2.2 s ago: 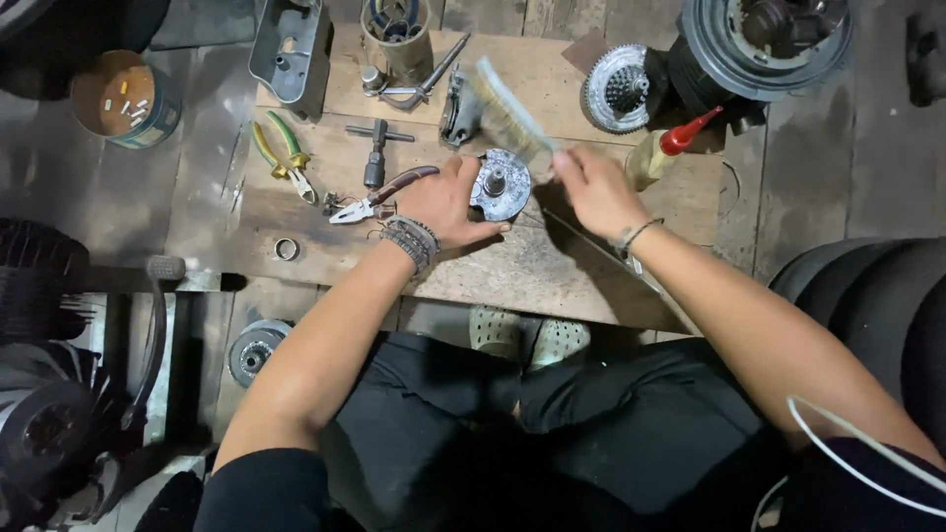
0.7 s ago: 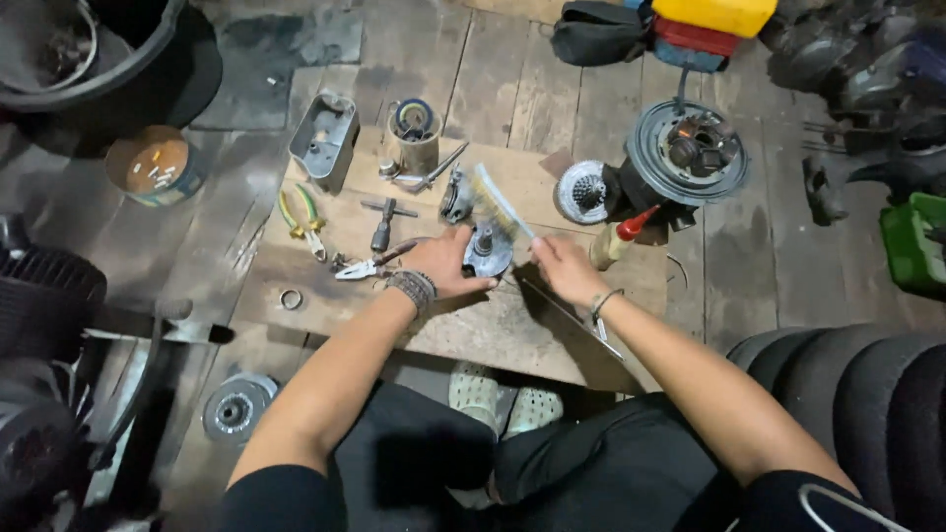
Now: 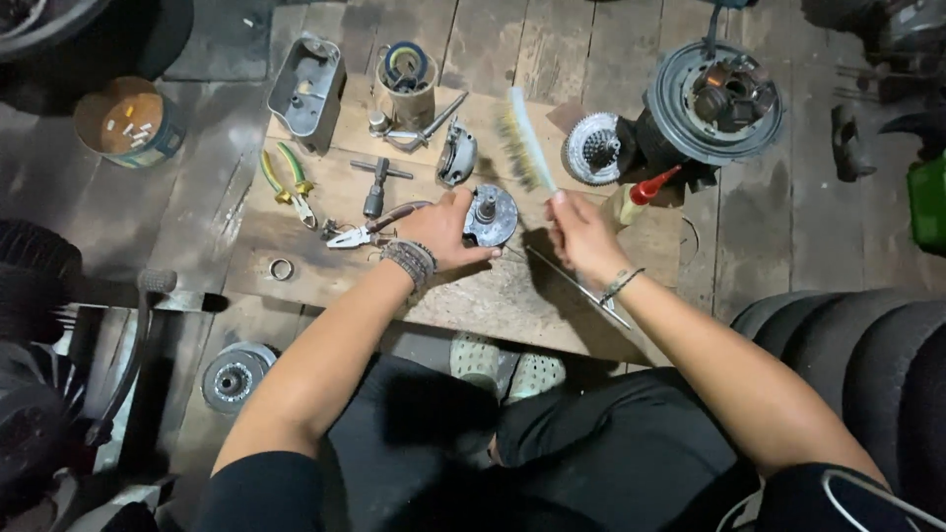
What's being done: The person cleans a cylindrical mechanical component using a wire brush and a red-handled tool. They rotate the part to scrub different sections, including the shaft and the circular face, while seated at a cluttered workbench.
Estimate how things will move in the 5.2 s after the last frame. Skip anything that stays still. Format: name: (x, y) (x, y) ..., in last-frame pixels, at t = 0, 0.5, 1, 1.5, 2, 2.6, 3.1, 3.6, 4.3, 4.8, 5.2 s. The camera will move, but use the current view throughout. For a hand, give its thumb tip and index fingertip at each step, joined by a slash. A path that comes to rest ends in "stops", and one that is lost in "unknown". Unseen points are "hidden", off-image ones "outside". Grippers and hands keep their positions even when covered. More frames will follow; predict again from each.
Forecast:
wire brush with red handle: (529, 145) (501, 166) (544, 135) (533, 144) (531, 148) (527, 149) (516, 154) (510, 166) (547, 142) (518, 145) (534, 151)
left hand: (495, 252)/(460, 213) (493, 254)/(464, 213) (495, 251)/(475, 193) (487, 242)/(483, 181) (494, 239)/(478, 188) (511, 240)/(481, 197) (513, 232)/(475, 202) (506, 219)/(468, 195) (505, 224)/(471, 190) (500, 222)/(468, 188) (498, 218)/(466, 183)
right hand: (563, 191)/(550, 215) (533, 213)/(535, 237) (570, 184)/(563, 206) (566, 189)/(560, 213) (566, 194)/(558, 216) (561, 200)/(548, 220) (548, 204)/(538, 226) (542, 215)/(539, 229) (571, 190)/(560, 213) (543, 199)/(532, 217) (560, 201)/(555, 223)

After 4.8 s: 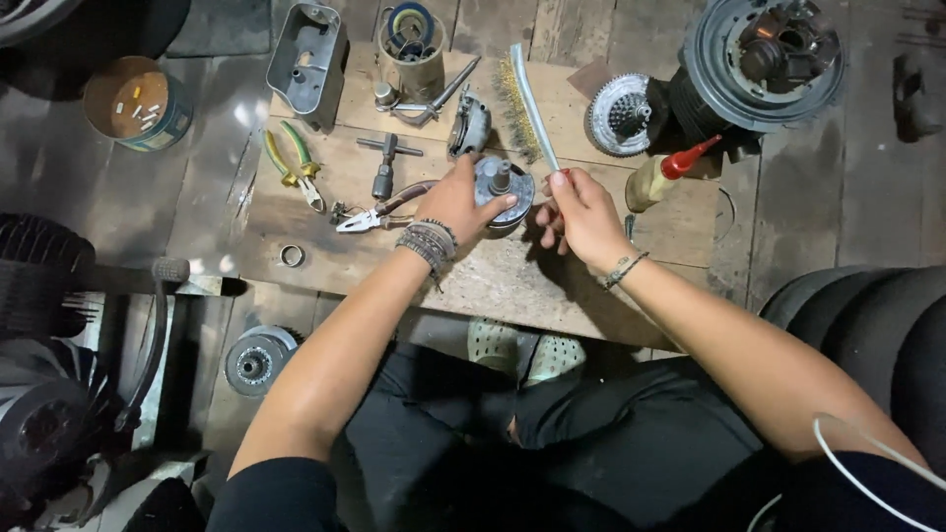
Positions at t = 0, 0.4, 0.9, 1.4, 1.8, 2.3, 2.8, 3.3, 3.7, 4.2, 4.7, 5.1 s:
cylindrical metal part with shaft: (504, 192) (502, 189) (499, 185) (498, 189) (482, 186) (496, 184) (504, 188) (506, 191) (505, 191) (498, 195) (507, 202) (508, 208)
wire brush with red handle: (529, 112) (547, 119) (525, 141) (544, 132) (546, 130) (556, 101) (538, 142) (558, 109) (531, 141) (528, 124) (527, 115) (504, 167)
left hand: (511, 198)/(477, 162) (509, 194)/(475, 157) (506, 189)/(474, 153) (504, 187)/(471, 161) (482, 175)/(454, 155) (498, 178)/(467, 151) (507, 191)/(480, 161) (508, 199)/(483, 158) (505, 192)/(463, 177) (499, 201)/(463, 178) (503, 208)/(473, 182) (504, 213)/(475, 188)
right hand: (557, 173)/(546, 193) (576, 174)/(572, 198) (556, 197)/(552, 221) (574, 166)/(578, 193) (576, 171)/(576, 190) (587, 157)/(576, 181) (569, 185)/(570, 209) (581, 167)/(572, 188) (565, 194)/(561, 216) (560, 173)/(573, 188) (558, 173)/(566, 188) (544, 206)/(557, 208)

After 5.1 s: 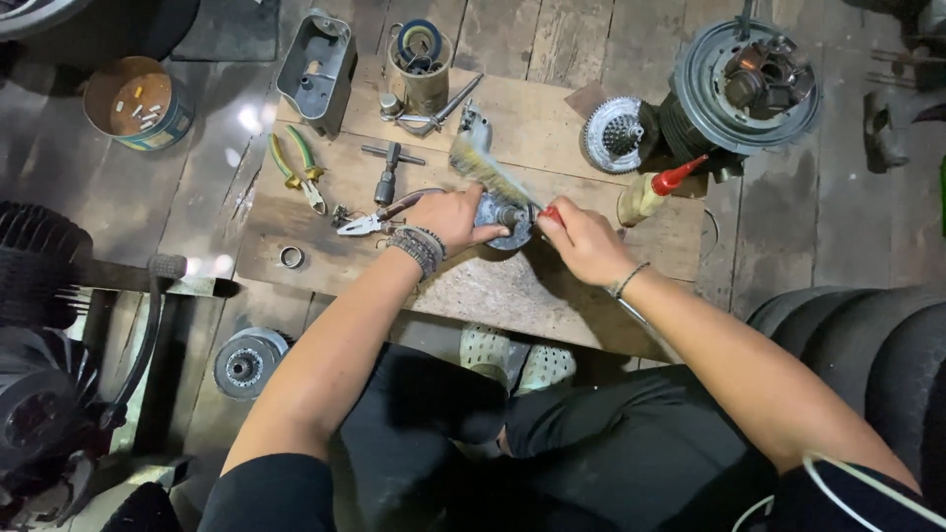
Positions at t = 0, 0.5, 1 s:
wire brush with red handle: (503, 180) (562, 124) (542, 135)
right hand: (540, 219)/(552, 222) (583, 174)/(584, 193) (566, 182)/(578, 199)

